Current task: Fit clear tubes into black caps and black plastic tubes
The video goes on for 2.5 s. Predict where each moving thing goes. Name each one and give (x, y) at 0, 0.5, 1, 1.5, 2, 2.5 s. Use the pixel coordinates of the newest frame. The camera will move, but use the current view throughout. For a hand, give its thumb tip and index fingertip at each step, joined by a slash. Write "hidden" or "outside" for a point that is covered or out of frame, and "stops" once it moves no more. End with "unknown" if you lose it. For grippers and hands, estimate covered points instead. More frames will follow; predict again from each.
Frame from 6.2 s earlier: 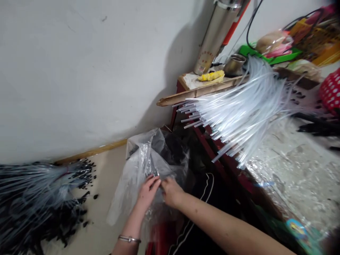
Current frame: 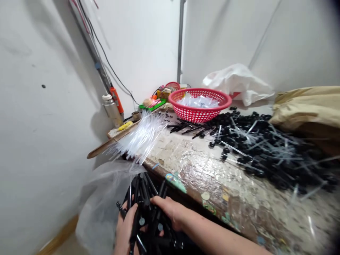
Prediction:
bunch of black plastic tubes: (146, 211) (150, 220) (197, 160) (208, 149) (202, 150) (202, 150)
left hand: (137, 203)/(133, 196) (140, 214)/(132, 200) unknown
right hand: (151, 201)/(150, 206) (157, 210)/(154, 215) (203, 152)/(196, 159) (209, 138)/(209, 139) (215, 136)/(215, 133) (181, 202)/(175, 186)

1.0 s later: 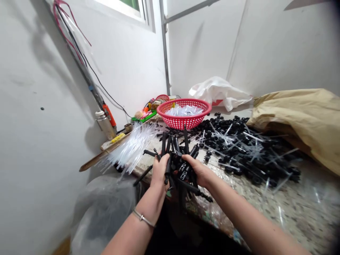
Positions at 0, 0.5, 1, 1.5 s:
bunch of black plastic tubes: (177, 164) (191, 154) (185, 155) (185, 155)
right hand: (181, 156)/(176, 163) (191, 143)/(193, 145) (195, 141)/(196, 139) (164, 206)/(159, 191)

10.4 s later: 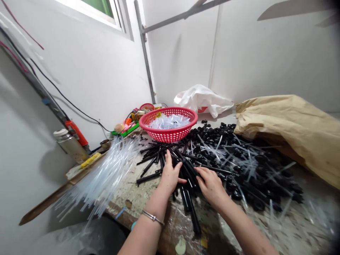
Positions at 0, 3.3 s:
bunch of black plastic tubes: (187, 181) (177, 179)
right hand: (199, 176)/(194, 169) (149, 224)/(152, 231)

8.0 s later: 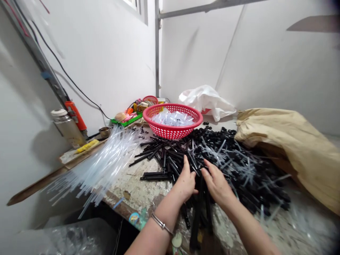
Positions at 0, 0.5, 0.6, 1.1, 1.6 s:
bunch of black plastic tubes: (200, 195) (186, 190) (183, 184) hidden hidden
left hand: (198, 173)/(184, 157) (166, 165)/(163, 159) (163, 171)/(156, 162) (189, 178)/(180, 165) (192, 170)/(184, 161)
right hand: (203, 170)/(203, 161) (189, 207)/(184, 188) (193, 195)/(187, 181) (194, 212)/(194, 184) (202, 201)/(199, 180)

